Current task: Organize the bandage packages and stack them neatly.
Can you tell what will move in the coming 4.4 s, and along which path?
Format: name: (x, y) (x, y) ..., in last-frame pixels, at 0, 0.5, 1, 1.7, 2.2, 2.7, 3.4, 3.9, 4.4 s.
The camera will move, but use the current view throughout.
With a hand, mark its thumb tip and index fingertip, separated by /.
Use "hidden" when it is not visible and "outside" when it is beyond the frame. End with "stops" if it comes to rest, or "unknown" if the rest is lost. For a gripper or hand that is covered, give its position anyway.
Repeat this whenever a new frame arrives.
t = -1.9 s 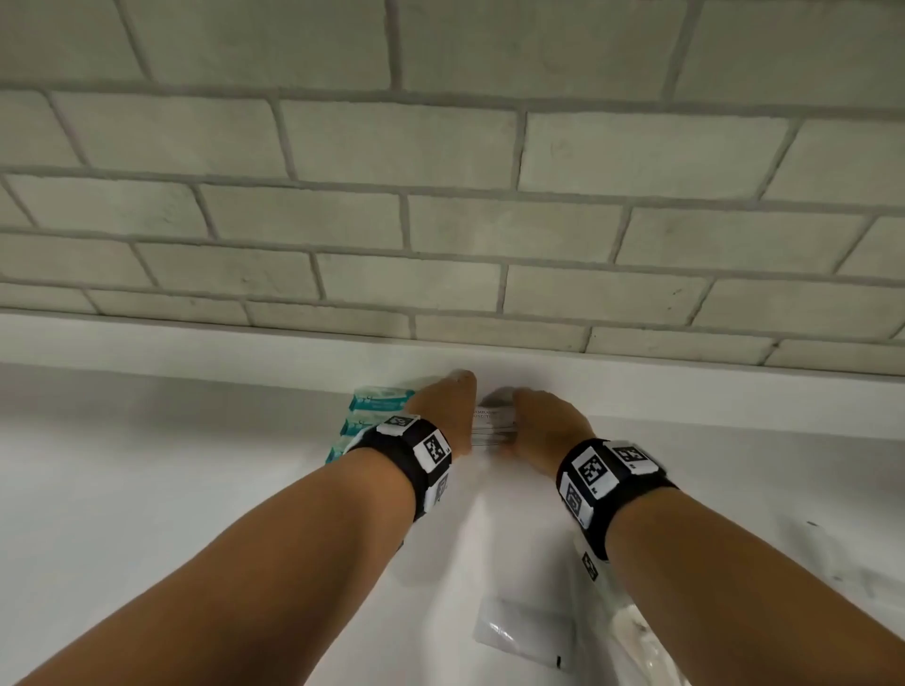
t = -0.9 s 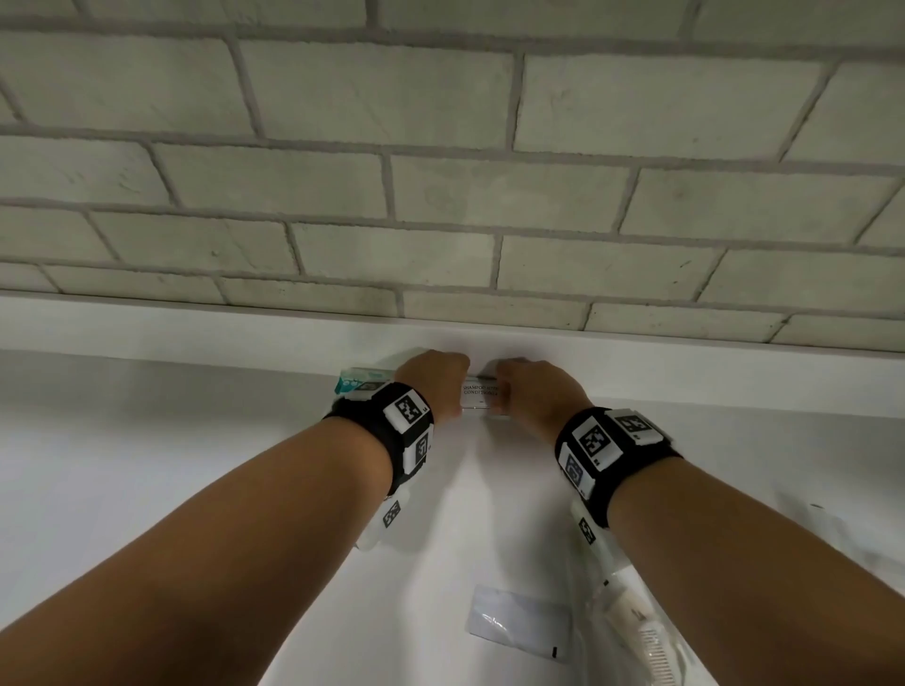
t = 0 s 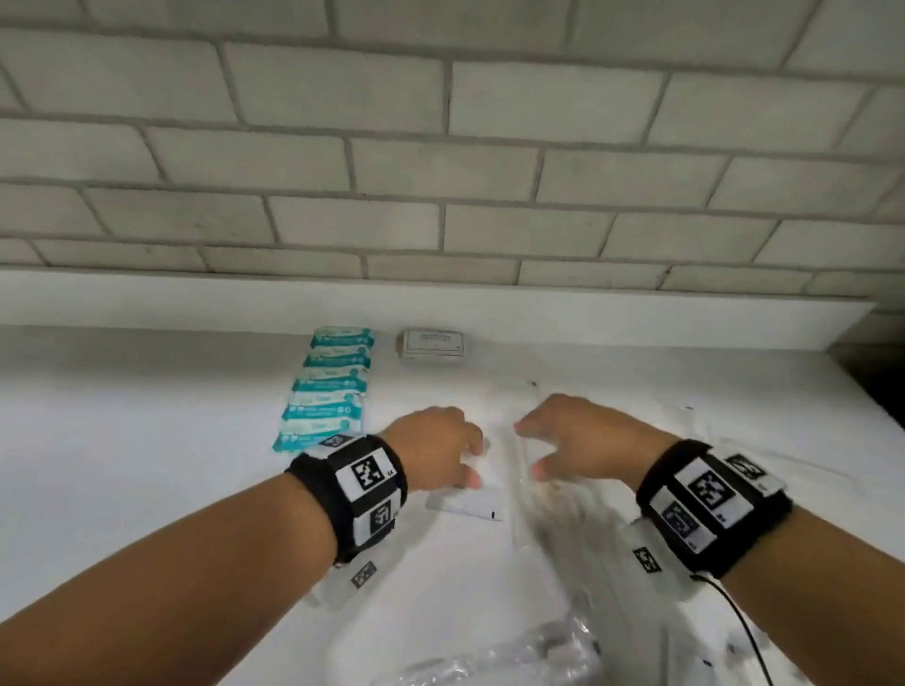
stack of white bandage packets: hidden hidden hidden hidden hidden (773, 607) (734, 558) (653, 631) (566, 593)
left hand: (478, 476)/(478, 450) (434, 562)/(417, 539) outside (579, 666)/(538, 645) (600, 685)/(581, 597) (774, 596)/(744, 550) (730, 540)/(719, 512) (656, 551)/(684, 551) (610, 600)/(637, 536)
right hand: (536, 467)/(516, 424) outside/(576, 675) outside/(709, 671) outside outside (830, 622)/(792, 577) (782, 544)/(800, 537) (650, 656)/(719, 624) (608, 591)/(595, 552)

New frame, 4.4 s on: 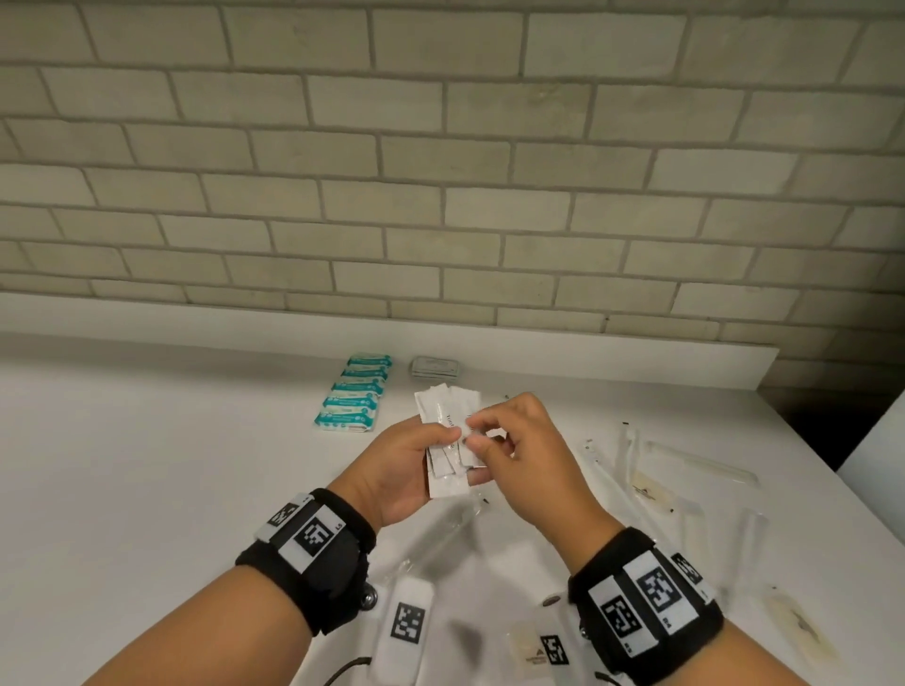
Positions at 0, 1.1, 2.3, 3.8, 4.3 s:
stack of white bandage packets: (448, 436) (461, 419) (491, 415) (520, 423) (430, 411)
left hand: (468, 436)/(489, 411) (471, 427)/(478, 417) (481, 395)/(502, 401) (430, 431)/(420, 421) (443, 377)/(461, 382)
right hand: (469, 434)/(466, 419) (468, 411)/(463, 395) (503, 395)/(498, 379) (516, 429)/(507, 410) (419, 415)/(428, 364)

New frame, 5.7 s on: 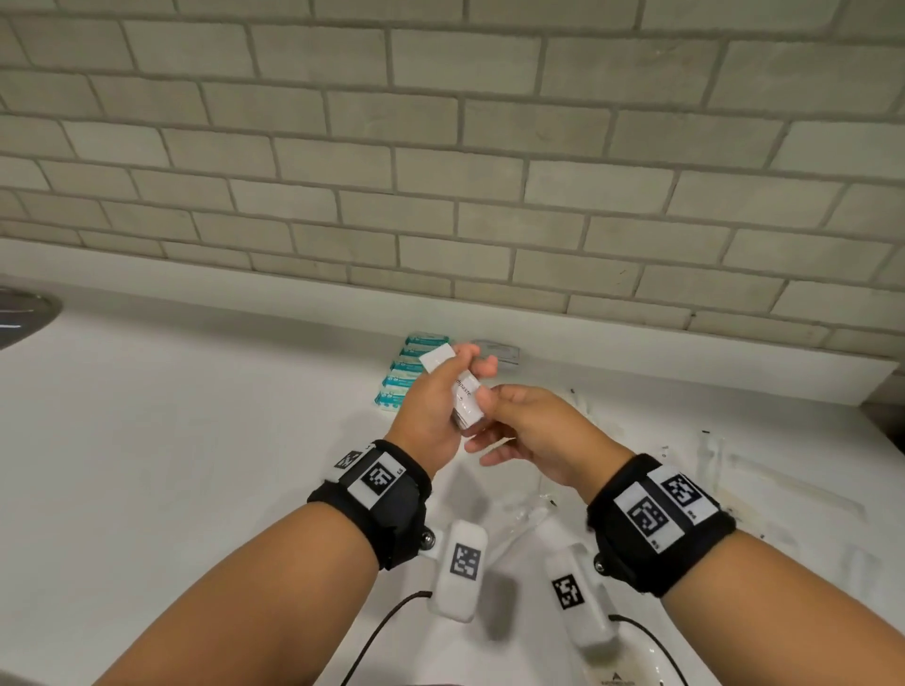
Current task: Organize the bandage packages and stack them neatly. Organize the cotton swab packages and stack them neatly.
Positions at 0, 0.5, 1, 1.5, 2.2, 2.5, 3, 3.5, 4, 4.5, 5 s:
stack of white bandage packets: (458, 386) (465, 483) (463, 481) (494, 411) (493, 376) stops
stack of clear cotton swab packets: hidden hidden hidden hidden hidden hidden hidden hidden (629, 624) (652, 654) (733, 491)
left hand: (467, 353)/(475, 352) (458, 481)/(453, 446) (454, 496)/(460, 473) (485, 419)/(488, 399) (487, 387)/(482, 371) (505, 381)/(495, 362) (572, 514)/(567, 492) (587, 524)/(579, 481) (636, 640)/(600, 611) outside/(641, 637) (724, 500)/(714, 495)
right hand: (475, 393)/(467, 411) (473, 485)/(485, 494) (468, 508)/(472, 481) (500, 422)/(501, 407) (503, 391)/(503, 372) (554, 392)/(557, 382) (680, 515)/(653, 478) (762, 665)/(750, 603) (727, 551)/(728, 545) (775, 604)/(788, 603) (875, 587)/outside

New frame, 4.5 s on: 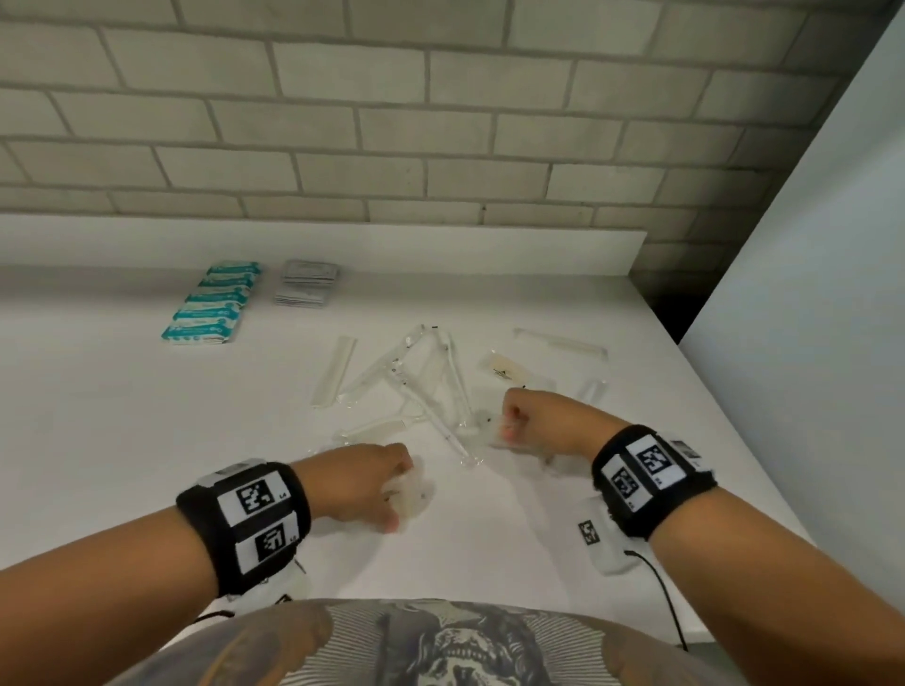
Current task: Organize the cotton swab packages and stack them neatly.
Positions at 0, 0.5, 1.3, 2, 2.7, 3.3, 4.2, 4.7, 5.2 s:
stack of clear cotton swab packets: (407, 492) (483, 351) (506, 372) (283, 333) (135, 349) (70, 364) (98, 361) (72, 390) (45, 369)
left hand: (398, 520)/(403, 483) (477, 360)/(468, 358) (510, 390)/(491, 384) (299, 337)/(304, 323) (132, 355)/(156, 322) (70, 360)/(106, 344) (104, 366)/(116, 333) (82, 376)/(97, 364) (69, 357)/(75, 345)
right hand: (505, 430)/(514, 427) (575, 400)/(603, 413) (587, 434)/(601, 401) (308, 335)/(325, 333) (165, 331)/(168, 330) (201, 393)/(210, 396) (119, 342)/(126, 338) (203, 368)/(215, 371) (84, 357)/(89, 361)

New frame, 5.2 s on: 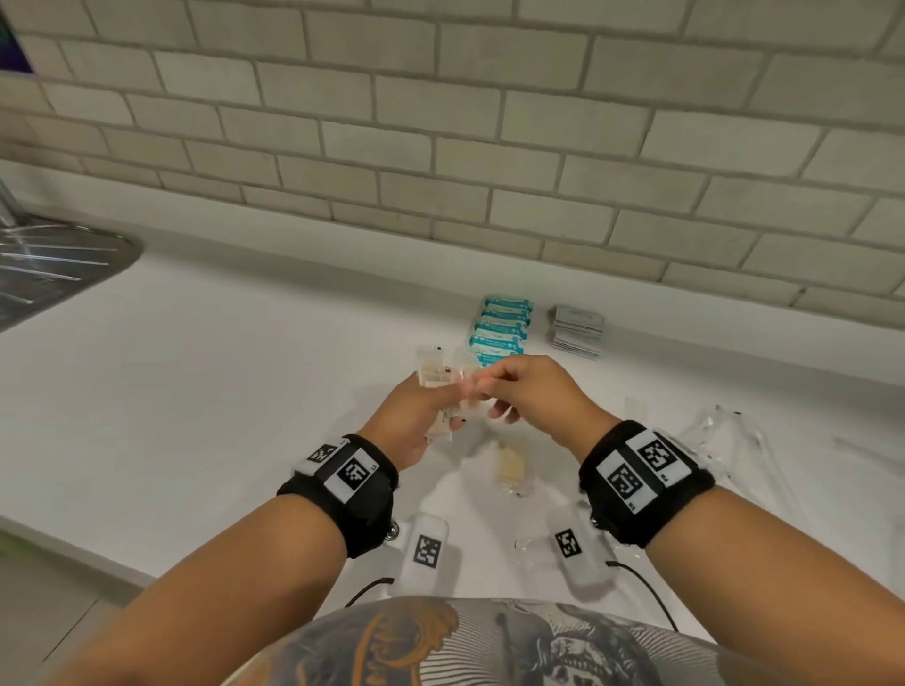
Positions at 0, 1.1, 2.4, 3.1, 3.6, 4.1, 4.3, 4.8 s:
stack of clear cotton swab packets: (448, 385) (435, 398) (475, 365) (492, 395) (458, 377) (493, 388) (498, 390) (513, 403)
left hand: (471, 379)/(477, 369) (444, 389)/(453, 374) (477, 355)/(481, 350) (493, 371)/(490, 359) (485, 381)/(490, 369) (482, 359)/(494, 368) (494, 365)/(501, 362) (504, 366)/(511, 377)
right hand: (481, 381)/(477, 384) (531, 405)/(530, 414) (504, 373)/(511, 381) (510, 381)/(522, 387) (489, 366)/(489, 363) (522, 392)/(512, 394) (527, 365)/(519, 357) (518, 380)/(521, 383)

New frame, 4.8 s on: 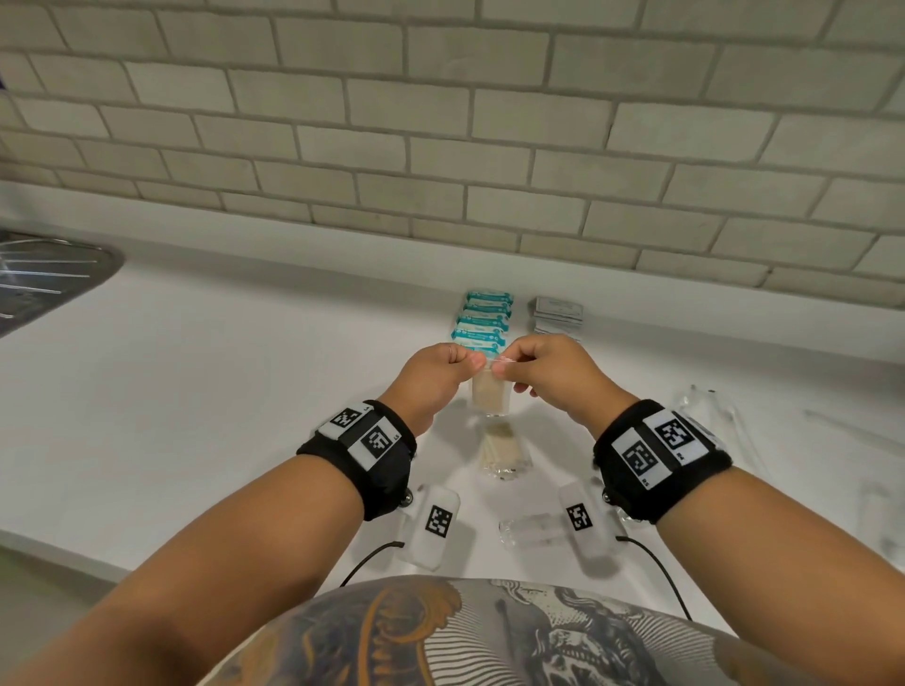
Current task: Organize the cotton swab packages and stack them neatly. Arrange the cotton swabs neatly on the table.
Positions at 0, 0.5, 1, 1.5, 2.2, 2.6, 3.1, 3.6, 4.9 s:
stack of clear cotton swab packets: (491, 389) (494, 396) (492, 400) (508, 444) (506, 414) (511, 411) (528, 383) (564, 342) (571, 367)
left hand: (480, 354)/(487, 364) (485, 389)/(481, 387) (485, 386)/(489, 383) (497, 428)/(494, 442) (496, 425)/(484, 374) (500, 431)/(504, 375) (511, 391)/(525, 347) (559, 353)/(552, 362) (557, 536)/(557, 507)
right hand: (494, 366)/(498, 370) (499, 394)/(513, 397) (506, 411)/(508, 409) (503, 429)/(518, 454) (517, 432)/(514, 407) (515, 430)/(515, 407) (532, 390)/(530, 388) (564, 351)/(560, 367) (771, 477)/(754, 463)

